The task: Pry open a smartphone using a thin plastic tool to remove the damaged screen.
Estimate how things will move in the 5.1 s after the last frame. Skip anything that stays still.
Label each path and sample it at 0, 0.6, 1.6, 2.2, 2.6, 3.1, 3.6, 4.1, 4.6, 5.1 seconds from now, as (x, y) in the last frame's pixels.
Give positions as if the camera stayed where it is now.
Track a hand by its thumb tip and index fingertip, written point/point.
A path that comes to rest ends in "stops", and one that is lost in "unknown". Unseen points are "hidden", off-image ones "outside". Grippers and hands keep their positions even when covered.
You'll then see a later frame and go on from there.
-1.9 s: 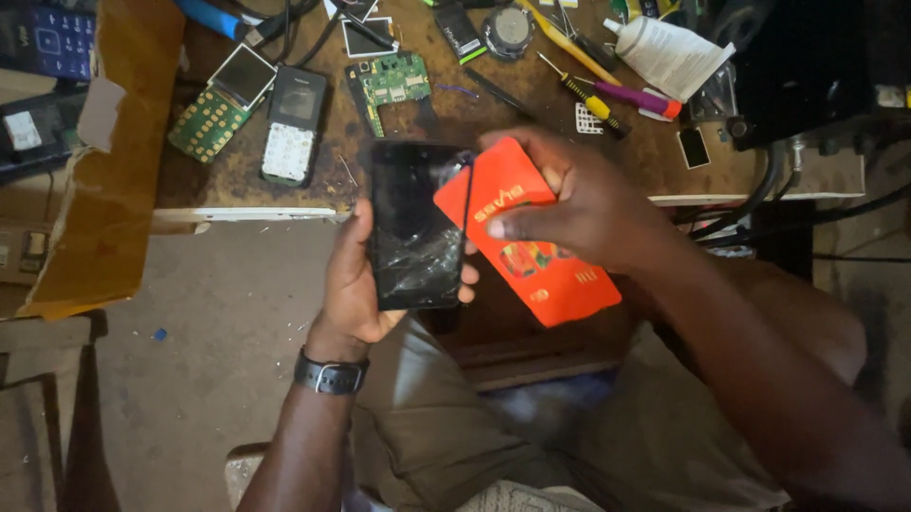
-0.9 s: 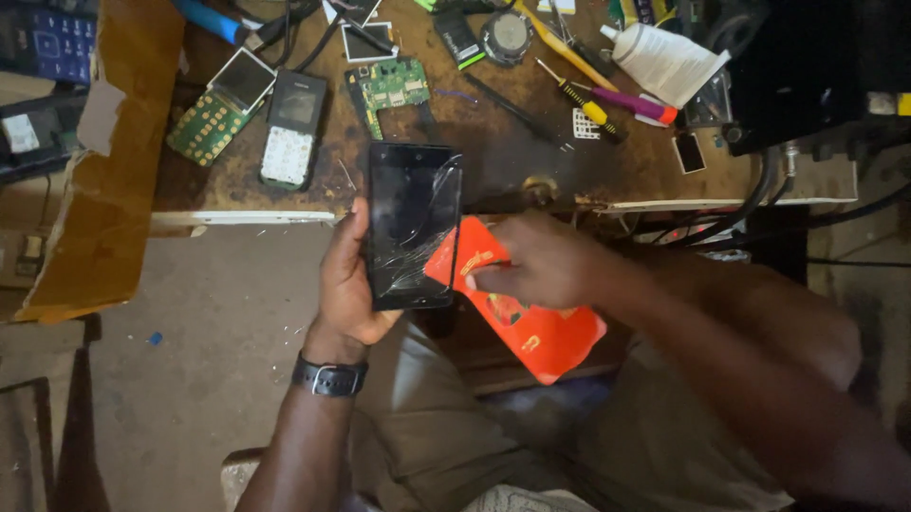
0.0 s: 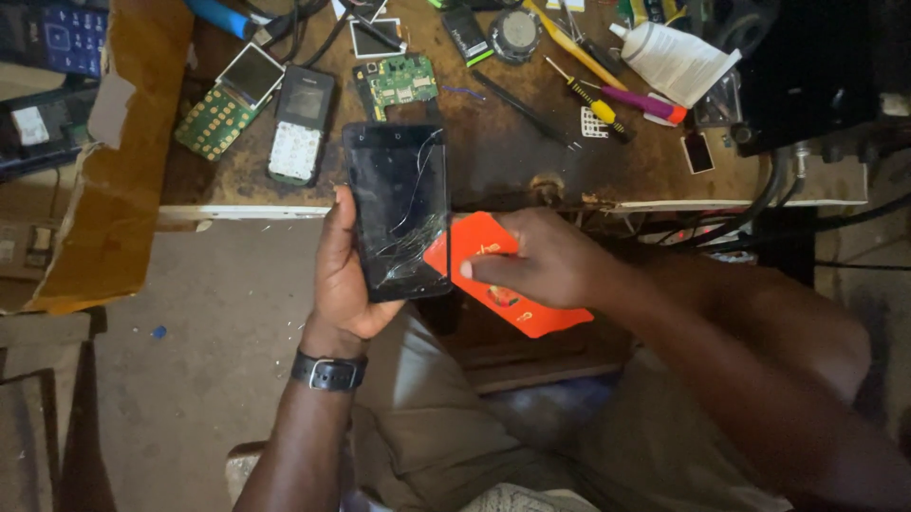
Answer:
black smartphone with cracked screen: (400, 212) (404, 213) (401, 218) (398, 214) (408, 216) (400, 210) (397, 211) (399, 208) (387, 208) (368, 186)
thin red plastic card: (505, 279) (497, 287) (504, 305) (503, 303) (512, 312) (519, 289) (541, 275) (542, 273) (527, 276) (489, 274)
left hand: (346, 185)/(405, 172) (358, 189)/(412, 176) (340, 191)/(427, 191) (342, 190)/(430, 192) (356, 184)/(436, 191) (343, 180)/(430, 178) (330, 199)/(412, 178) (347, 193)/(410, 177) (350, 200)/(399, 179) (303, 195)/(393, 158)
right hand: (466, 262)/(491, 277) (467, 270)/(464, 269) (453, 278)/(464, 294) (455, 278)/(461, 289) (459, 290)/(462, 287) (451, 269)/(460, 279) (465, 229)/(478, 260) (475, 230)/(478, 254) (467, 236)/(484, 260) (453, 244)/(454, 259)

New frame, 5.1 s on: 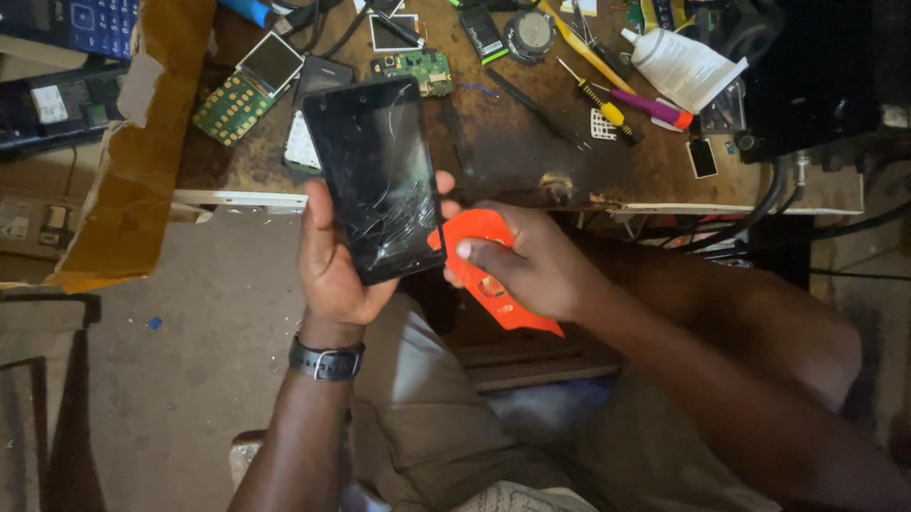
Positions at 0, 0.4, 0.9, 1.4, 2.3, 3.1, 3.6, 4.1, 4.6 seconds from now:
black smartphone with cracked screen: (376, 182) (391, 200) (406, 204) (371, 183) (390, 186) (419, 218) (431, 233) (418, 225) (398, 219)
thin red plastic card: (492, 273) (493, 297) (520, 310) (501, 272) (502, 261) (509, 234) (532, 229) (526, 259) (503, 294)
left hand: (311, 189)/(402, 156) (328, 196)/(419, 174) (347, 192)/(435, 180) (304, 186)/(409, 165) (330, 184)/(407, 164) (354, 206)/(429, 182) (365, 219)/(468, 228) (356, 209)/(444, 194) (338, 208)/(403, 174)
right hand: (457, 242)/(458, 257) (453, 265)/(466, 276) (470, 271)/(487, 279) (460, 246)/(458, 232) (476, 249)/(461, 242) (498, 197)/(485, 201) (517, 180)/(511, 177) (506, 221)/(503, 204) (464, 261)/(472, 227)

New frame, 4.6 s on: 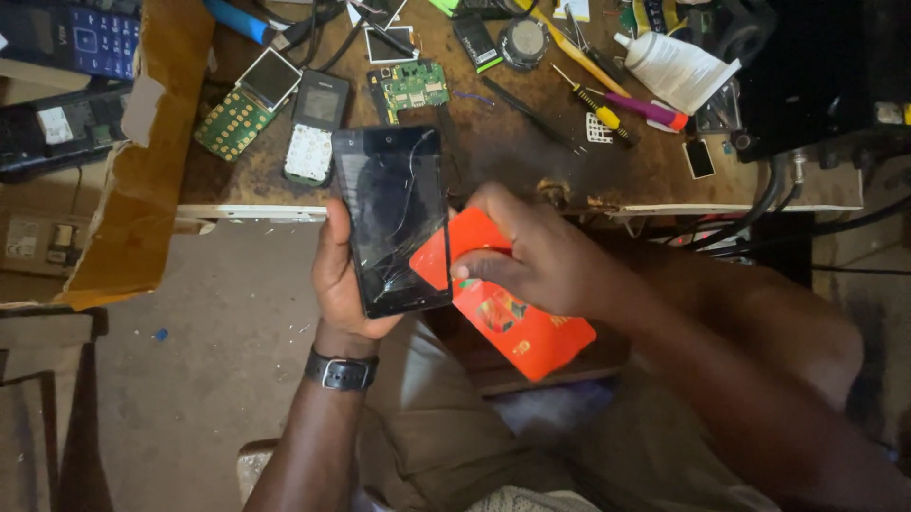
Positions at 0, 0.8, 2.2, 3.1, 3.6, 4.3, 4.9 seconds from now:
black smartphone with cracked screen: (396, 220) (389, 219) (413, 227) (389, 226) (379, 218) (414, 238) (401, 225)
thin red plastic card: (501, 293) (468, 265) (481, 269) (478, 282) (475, 280) (496, 293) (490, 268)
left hand: (336, 211)/(399, 176) (319, 205)/(401, 171) (360, 197)/(437, 186) (322, 199)/(413, 181) (308, 193)/(412, 178) (355, 201)/(437, 195) (338, 192)/(429, 184)
right hand: (462, 261)/(469, 227) (445, 279)/(457, 290) (465, 280)/(488, 291) (458, 287)/(461, 302) (454, 290)/(452, 296) (483, 323)/(502, 331) (468, 299)/(471, 302)

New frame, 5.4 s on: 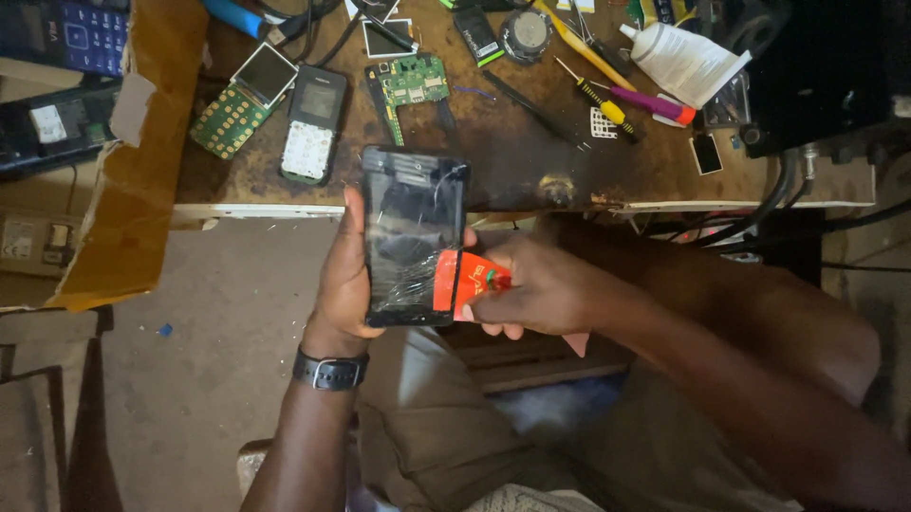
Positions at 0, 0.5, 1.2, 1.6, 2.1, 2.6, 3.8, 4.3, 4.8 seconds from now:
black smartphone with cracked screen: (413, 238) (409, 232) (416, 239) (402, 233) (396, 227) (407, 237) (400, 227) stops
left hand: (360, 201)/(445, 196) (353, 199)/(432, 187) (361, 198)/(442, 197) (342, 194)/(432, 189) (322, 188)/(430, 179) (344, 193)/(441, 194) (341, 193)/(420, 178) (354, 196)/(420, 178) (352, 201)/(419, 180)
right hand: (469, 314)/(477, 328) (466, 307)/(472, 320) (470, 311)/(482, 326) (462, 307)/(473, 321) (461, 300)/(471, 318) (466, 310)/(473, 326) (462, 290)/(467, 298) (465, 289)/(467, 300) (464, 279)/(459, 295)

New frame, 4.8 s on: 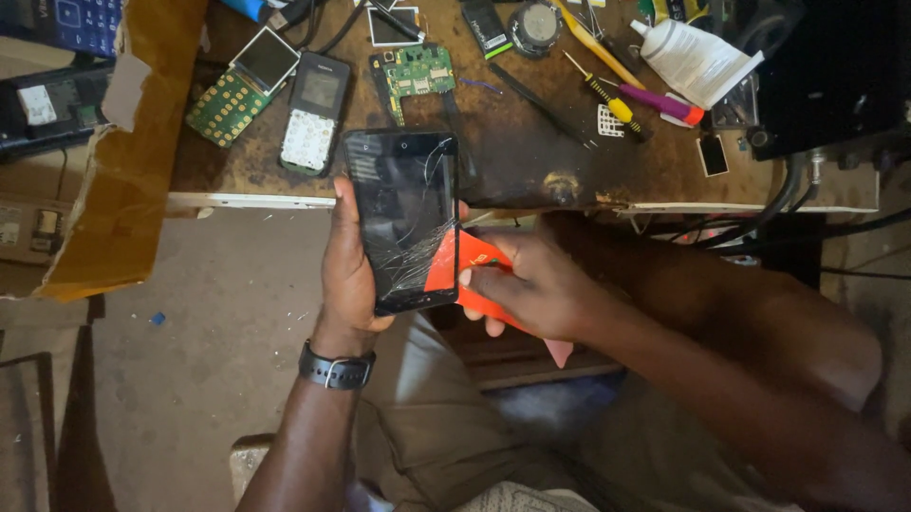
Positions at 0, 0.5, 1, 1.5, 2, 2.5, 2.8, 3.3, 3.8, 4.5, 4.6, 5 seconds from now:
black smartphone with cracked screen: (406, 220) (406, 224) (411, 228) (390, 216) (414, 228) (402, 217) (391, 215) (381, 211) (380, 212) (409, 225) stops
left hand: (353, 193)/(423, 172) (340, 176)/(430, 176) (358, 189)/(434, 184) (330, 186)/(403, 162) (357, 184)/(435, 179) (349, 189)/(419, 172) (331, 187)/(411, 167) (308, 191)/(404, 169) (314, 199)/(385, 166) (356, 183)/(424, 176) (360, 185)/(428, 177) (358, 192)/(422, 185)
right hand: (466, 274)/(460, 291) (467, 287)/(464, 301) (471, 296)/(467, 307) (464, 283)/(459, 291) (477, 301)/(462, 305) (470, 287)/(459, 291) (469, 277)/(462, 287) (466, 273)/(457, 280) (470, 273)/(469, 281) (472, 296)/(471, 306) stops

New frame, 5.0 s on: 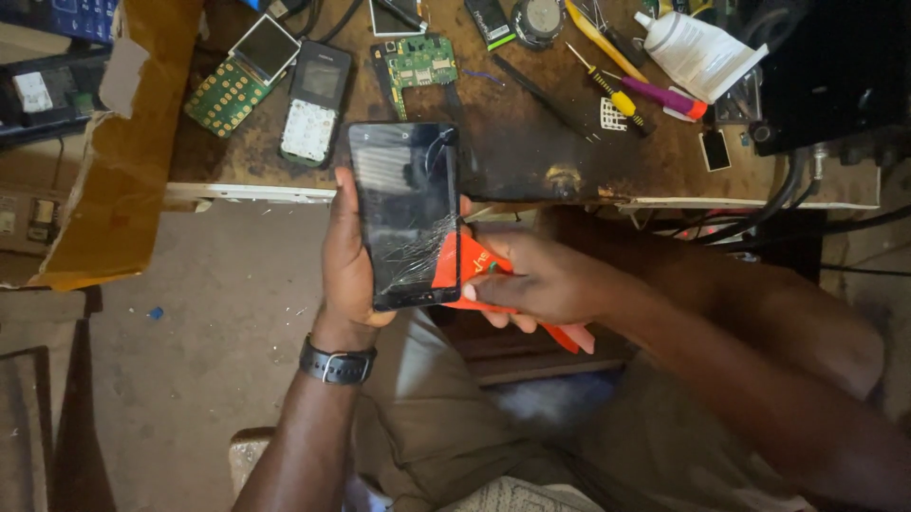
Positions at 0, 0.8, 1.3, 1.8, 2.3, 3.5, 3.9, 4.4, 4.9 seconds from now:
black smartphone with cracked screen: (408, 215) (361, 188) (361, 188) (376, 197) (362, 189) (390, 200) (398, 206) (404, 209) (409, 209)
thin red plastic card: (503, 282) (489, 271) (482, 262) (483, 269) (484, 268) (490, 280) (493, 283) (515, 291) (506, 289)
left hand: (357, 182)/(422, 176) (285, 167)/(397, 141) (281, 178)/(402, 146) (302, 179)/(410, 151) (284, 175)/(398, 154) (318, 166)/(423, 156) (323, 171)/(429, 162) (333, 167)/(438, 163) (340, 171)/(444, 169)
right hand: (470, 287)/(470, 295) (448, 280)/(448, 279) (447, 269)/(436, 261) (452, 280)/(458, 286) (445, 273)/(455, 276) (465, 267)/(473, 270) (461, 272)/(460, 277) (473, 278)/(537, 272) (472, 270)/(517, 279)

